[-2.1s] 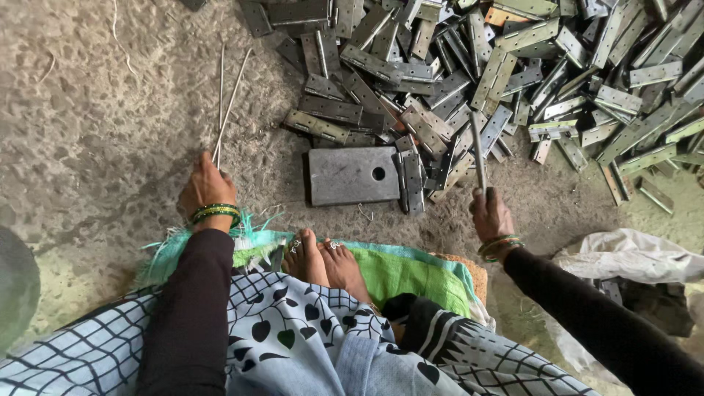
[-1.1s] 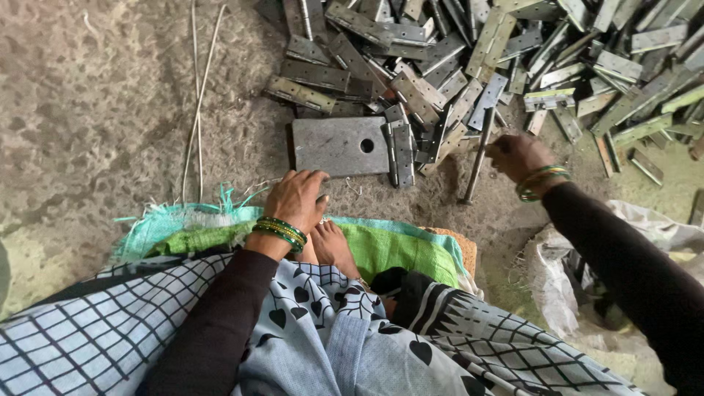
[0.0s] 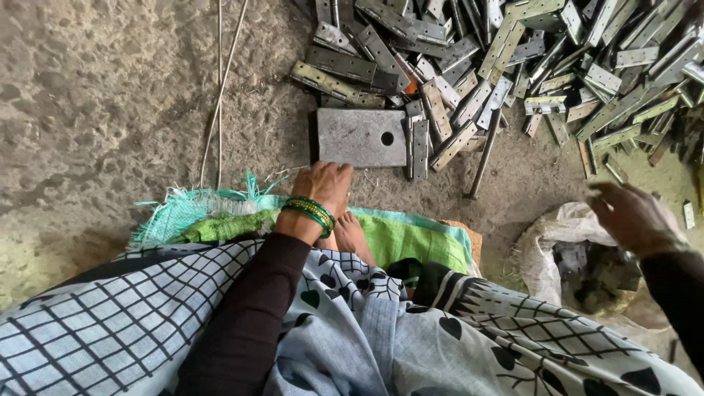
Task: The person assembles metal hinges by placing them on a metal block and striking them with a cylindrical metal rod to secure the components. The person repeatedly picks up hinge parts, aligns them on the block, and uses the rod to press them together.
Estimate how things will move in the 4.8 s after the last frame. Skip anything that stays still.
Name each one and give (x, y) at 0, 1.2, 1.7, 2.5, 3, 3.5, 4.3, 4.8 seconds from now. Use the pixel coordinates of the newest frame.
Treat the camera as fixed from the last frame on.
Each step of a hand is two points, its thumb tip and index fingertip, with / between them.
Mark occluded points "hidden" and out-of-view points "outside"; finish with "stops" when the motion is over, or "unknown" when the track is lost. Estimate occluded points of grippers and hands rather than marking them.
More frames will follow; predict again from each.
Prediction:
stack of metal hinges: hidden (344, 163) (349, 151) (330, 153) (326, 158) stops
steel hinge: (418, 150) (418, 150) (418, 150) (423, 144) (330, 154) hidden hidden hidden
steel hinge: hidden hidden hidden hidden (398, 131) (403, 129) (326, 156) hidden
left hand: (342, 189)/(343, 174) (355, 174)/(351, 170) (348, 157)/(350, 164) (346, 155)/(347, 150) (341, 163)/(341, 155) (339, 160)/(343, 154) stops
right hand: (591, 201)/(591, 192) (385, 158)/(379, 120) (377, 146)/(380, 144) (436, 133)/(434, 126) (391, 136)/(384, 131) (416, 127)/(412, 123) (427, 117)/(430, 110) (411, 123)/(402, 117)

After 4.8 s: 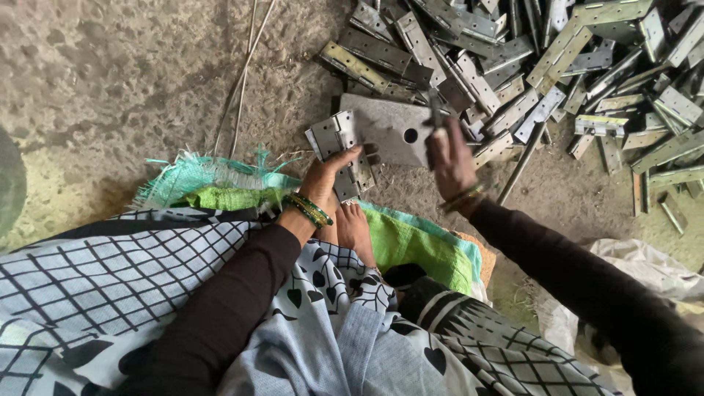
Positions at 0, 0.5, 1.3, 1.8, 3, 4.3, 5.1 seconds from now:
stack of metal hinges: (341, 154) (339, 156) (340, 149) (337, 155) (321, 139) (327, 147) (316, 147)
dark steel hinge: (437, 119) (407, 136) (351, 169) hidden hidden hidden hidden
brass-toned hinge: (492, 150) (492, 150) (492, 150) (472, 163) (323, 135) hidden hidden
dark steel hinge: hidden hidden hidden hidden (468, 153) (420, 152) (319, 144)
left hand: (353, 153)/(358, 149) (356, 157)/(360, 152) (352, 153)/(353, 147) (352, 159)/(353, 148) (337, 147)/(334, 135) (346, 153)/(341, 141) (341, 155)/(341, 145)
right hand: (436, 132)/(429, 124) (416, 149)/(408, 160) (368, 196)/(366, 165) (488, 163)/(487, 145) (453, 162)/(460, 140) (438, 151)/(419, 170) (369, 192)/(362, 176)

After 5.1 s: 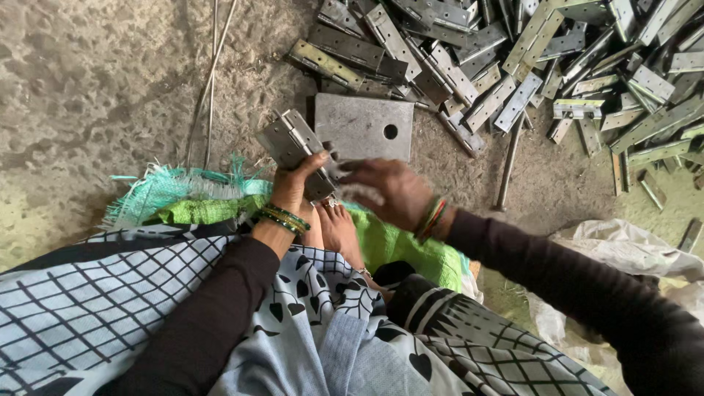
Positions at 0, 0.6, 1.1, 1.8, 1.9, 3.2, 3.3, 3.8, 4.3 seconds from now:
cylindrical metal rod: (509, 163) (509, 163) (509, 163) (509, 163) (509, 163) (400, 118) (475, 61) (455, 103) (377, 142)
stack of metal hinges: (299, 152) (315, 153) (307, 145) (316, 149) (320, 142) (372, 138) (374, 136) (370, 138) (368, 140)
steel hinge: (489, 103) (486, 113) (467, 112) (322, 139) (328, 135) hidden hidden hidden hidden
left hand: (325, 159)/(325, 149) (334, 162)/(329, 148) (328, 155)/(323, 137) (337, 161)/(336, 151) (343, 161)/(341, 150) (378, 160)/(378, 126) stops
right hand: (355, 196)/(347, 180) (492, 114)/(497, 120) (479, 134)/(452, 119) (351, 214)/(348, 167) (389, 195)/(380, 175) (437, 167)/(430, 193) (488, 167)/(464, 181) (448, 180)/(432, 182) (414, 180)/(412, 191)

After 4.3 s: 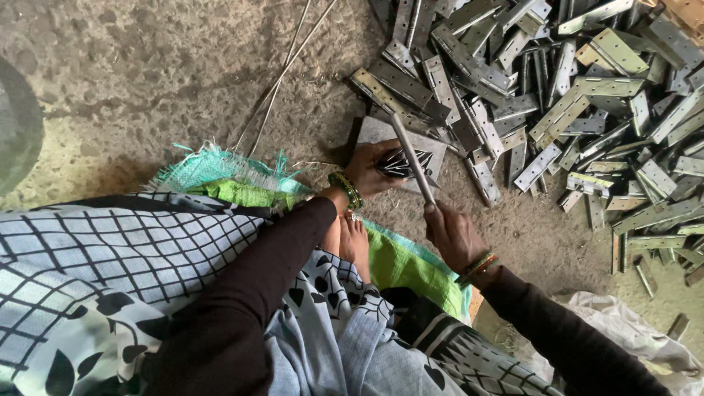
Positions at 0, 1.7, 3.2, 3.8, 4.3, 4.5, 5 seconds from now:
cylindrical metal rod: (415, 165) (475, 225) stops
stack of metal hinges: hidden hidden (411, 178) (418, 191) (403, 183) (409, 177) (388, 176)
dark steel hinge: hidden hidden hidden hidden (552, 181) (534, 184) (439, 159)
left hand: (408, 178)/(412, 150) outside (408, 181)/(407, 180) (416, 162)/(431, 168) (418, 161)/(425, 161) (423, 158)/(428, 158) (402, 168)/(406, 158)
right hand: (443, 206)/(436, 217) (478, 178)/(490, 162) (433, 204)/(436, 179) (516, 159)/(517, 160) (543, 181)/(543, 186) (536, 185)/(524, 186) (449, 174)/(445, 173)

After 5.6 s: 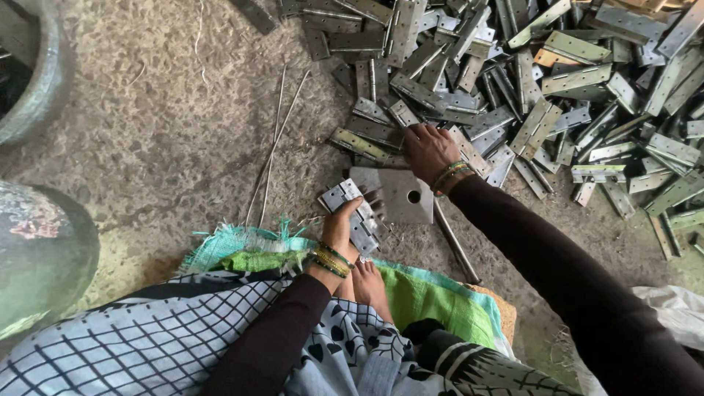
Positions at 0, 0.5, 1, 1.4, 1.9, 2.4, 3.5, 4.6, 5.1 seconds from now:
stack of metal hinges: (351, 216) (347, 218) (350, 219) (355, 214) (348, 190) (325, 189) (327, 188) (339, 195) (343, 196)
brass-toned hinge: (361, 146) (422, 141) (401, 202) (384, 189) (377, 152) (334, 185) hidden hidden hidden
dark steel hinge: hidden hidden hidden hidden hidden (377, 134) (330, 182) hidden hidden
steel hinge: hidden hidden hidden hidden hidden hidden (361, 142) (394, 179) (394, 179)
left hand: (354, 201)/(361, 199) (352, 198)/(364, 198) (354, 198)/(362, 197) (369, 200)/(357, 208) (345, 178)/(352, 175) (329, 178)/(332, 175) (331, 180)/(330, 177) (345, 186)/(343, 182) (347, 187)/(348, 184)
right hand: (407, 148)/(405, 134) (435, 169)/(440, 161) (417, 216)/(416, 192) (403, 202)/(403, 203) (391, 172)/(389, 165) (396, 149)/(401, 146) (371, 155)/(379, 139) (401, 198)/(409, 177) (401, 195)/(412, 179)

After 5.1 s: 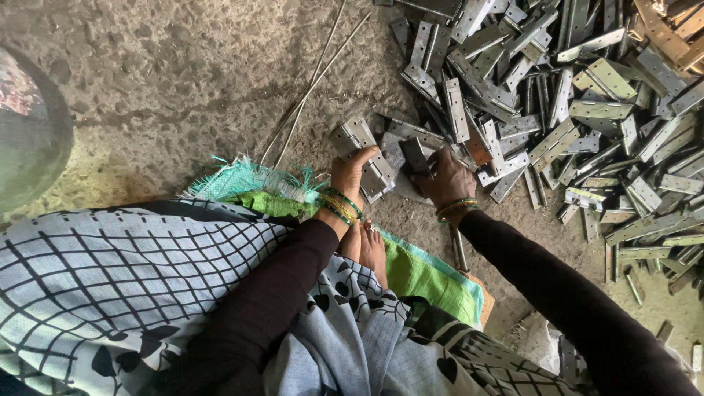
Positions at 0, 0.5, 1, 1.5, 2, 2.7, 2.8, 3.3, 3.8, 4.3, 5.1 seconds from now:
steel hinge: (416, 157) (450, 131) (420, 167) (417, 178) (427, 181) (377, 153) (375, 153) hidden hidden hidden hidden
steel hinge: (456, 110) (456, 110) (456, 110) (456, 110) (456, 110) (448, 97) (448, 95) (454, 139) (416, 157) (361, 149) hidden
brass-toned hinge: hidden hidden hidden hidden hidden hidden hidden (411, 89) (411, 89) (411, 89) (461, 117)
right hand: (417, 176)/(433, 163) (447, 152)/(455, 126) (426, 180)/(437, 153) (417, 202)/(436, 170) (431, 206)/(444, 186) (442, 121)/(459, 97) (444, 117)/(466, 92) (453, 153)/(440, 159) (432, 161)/(426, 174) (407, 131)/(409, 126) (450, 130)/(460, 106)

